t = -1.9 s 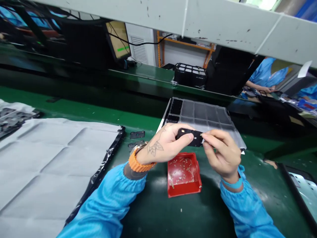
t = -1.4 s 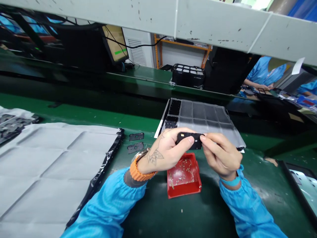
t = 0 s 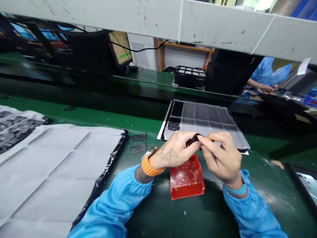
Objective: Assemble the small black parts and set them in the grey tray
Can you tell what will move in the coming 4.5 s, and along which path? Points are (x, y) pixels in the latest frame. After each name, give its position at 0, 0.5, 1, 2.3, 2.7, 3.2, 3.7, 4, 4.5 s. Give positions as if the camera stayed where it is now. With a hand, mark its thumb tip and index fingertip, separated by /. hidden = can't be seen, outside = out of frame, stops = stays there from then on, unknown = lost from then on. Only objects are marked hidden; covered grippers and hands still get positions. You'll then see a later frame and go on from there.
small black plastic plate: (195, 139) (197, 140) (197, 141) (187, 129) (199, 138) (201, 138) (201, 138) (200, 136) (203, 139)
left hand: (200, 142)/(195, 148) (197, 143)/(194, 150) (196, 145)/(194, 152) (184, 126)/(187, 124) (194, 137)/(198, 139) (200, 132)/(201, 137) (198, 137)/(202, 139) (196, 135)/(199, 137) (199, 135)/(199, 143)
right hand: (206, 145)/(199, 141) (204, 147)/(197, 137) (204, 149)/(197, 139) (191, 157)/(196, 164) (207, 137)/(207, 134) (209, 133)/(206, 134) (208, 133)/(204, 134) (207, 135)/(204, 132) (210, 133)/(208, 136)

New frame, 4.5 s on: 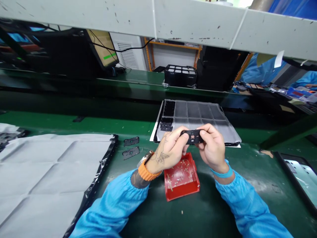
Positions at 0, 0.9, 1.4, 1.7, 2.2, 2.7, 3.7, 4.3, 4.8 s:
small black plastic plate: (192, 137) (183, 136) (185, 144) (185, 137) (185, 138) (188, 143) (189, 145) stops
left hand: (187, 133)/(189, 142) (182, 127)/(185, 125) (187, 135)/(194, 132) (187, 136)/(194, 123) (186, 136)/(194, 125) (189, 142)/(197, 128) (189, 144)/(196, 127) (191, 149)/(197, 130) (191, 146)/(198, 126)
right hand: (199, 130)/(198, 134) (191, 143)/(187, 145) (193, 151)/(196, 155) (193, 145)/(199, 152) (192, 149)/(196, 155) (197, 138)/(194, 139) (195, 142)/(194, 143) (197, 143)/(200, 147) (196, 143)/(196, 144)

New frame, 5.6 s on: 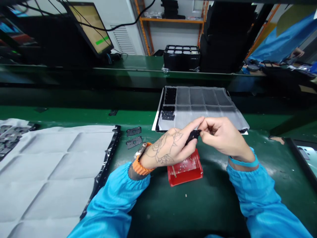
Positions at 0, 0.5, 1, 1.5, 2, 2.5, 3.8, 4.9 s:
small black plastic plate: (192, 139) (188, 138) (189, 136) (185, 128) (186, 132) (167, 124) (164, 120) (164, 120)
small black plastic plate: (113, 112) (113, 112) (113, 112) (113, 112) (113, 112) (113, 112) (133, 103) (171, 134)
left hand: (192, 139)/(202, 118) (192, 135)/(201, 113) (196, 140)/(203, 121) (199, 129)/(195, 130) (201, 133)/(198, 133) (168, 116)/(166, 115) (153, 105)/(151, 104) (189, 134)/(196, 133)
right hand: (200, 136)/(204, 138) (198, 133)/(198, 134) (201, 134)/(204, 137) (198, 130)/(192, 131) (198, 129)/(194, 134) (235, 111)/(232, 113) unknown

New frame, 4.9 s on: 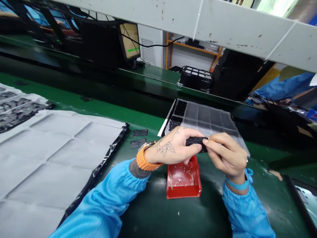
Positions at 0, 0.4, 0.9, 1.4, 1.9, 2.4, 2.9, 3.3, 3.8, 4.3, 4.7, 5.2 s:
small black plastic plate: (197, 143) (198, 146) (198, 147) (201, 148) hidden (203, 142) (199, 144) (202, 143) hidden hidden hidden (201, 139)
left hand: (202, 147)/(207, 148) (200, 150)/(207, 150) (200, 151)/(207, 150) (203, 150)/(207, 148) (195, 133)/(199, 125) (202, 145)/(209, 139) (199, 148)/(206, 142) (198, 147)/(206, 142) (188, 128)/(192, 120) (192, 131)/(197, 123) (194, 132)/(199, 124) (195, 133)/(201, 126)
right hand: (208, 146)/(202, 145) (208, 148)/(202, 148) (208, 147)/(203, 148) (212, 147)/(205, 151) (196, 159)/(201, 164) (203, 146)/(195, 139) (201, 149)/(193, 144) (201, 149)/(194, 148) (195, 163)/(193, 165) (191, 165)/(193, 167) (198, 162)/(197, 164) (196, 165)/(195, 169)

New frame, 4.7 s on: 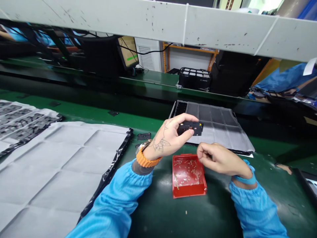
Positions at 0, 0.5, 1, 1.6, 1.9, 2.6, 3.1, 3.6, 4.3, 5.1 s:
small black plastic plate: (191, 128) (193, 129) (194, 130) (199, 135) (203, 138) (205, 138) (205, 136) (202, 137) (203, 131) (204, 134)
left hand: (193, 131)/(197, 123) (194, 132)/(199, 124) (195, 133)/(200, 126) (201, 136)/(206, 129) (204, 139)/(211, 133) (205, 140)/(210, 134) (201, 132)/(207, 130) (200, 129)/(204, 131) (204, 133)/(207, 114) (207, 135)/(211, 120)
right hand: (200, 160)/(199, 162) (199, 163)/(198, 167) (198, 165)/(201, 166) (211, 136)/(213, 128) (211, 134)/(211, 136) (211, 132)/(211, 137) (213, 130)/(214, 135) (209, 132)/(211, 138) (207, 137)/(203, 139) (208, 143)/(211, 150)

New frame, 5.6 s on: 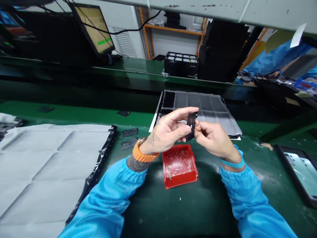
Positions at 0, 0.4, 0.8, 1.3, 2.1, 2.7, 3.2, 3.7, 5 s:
small black plastic plate: (191, 126) (192, 128) (195, 133) (193, 137) (192, 137) (193, 142) (191, 140) (178, 122) (166, 121)
left hand: (192, 129)/(199, 111) (193, 130)/(202, 114) (199, 139)/(207, 122) (198, 140)/(207, 124) (196, 136)/(206, 123) (197, 144)/(206, 130) (192, 140)/(204, 127) (174, 123)/(181, 114) (150, 118)/(149, 113)
right hand: (194, 134)/(199, 139) (202, 121)/(198, 120) (201, 127)/(200, 130) (202, 130)/(203, 132) (200, 130)/(204, 134) (200, 136)/(204, 136) (200, 136)/(205, 137) (197, 122)/(195, 118) (221, 120)/(215, 116)

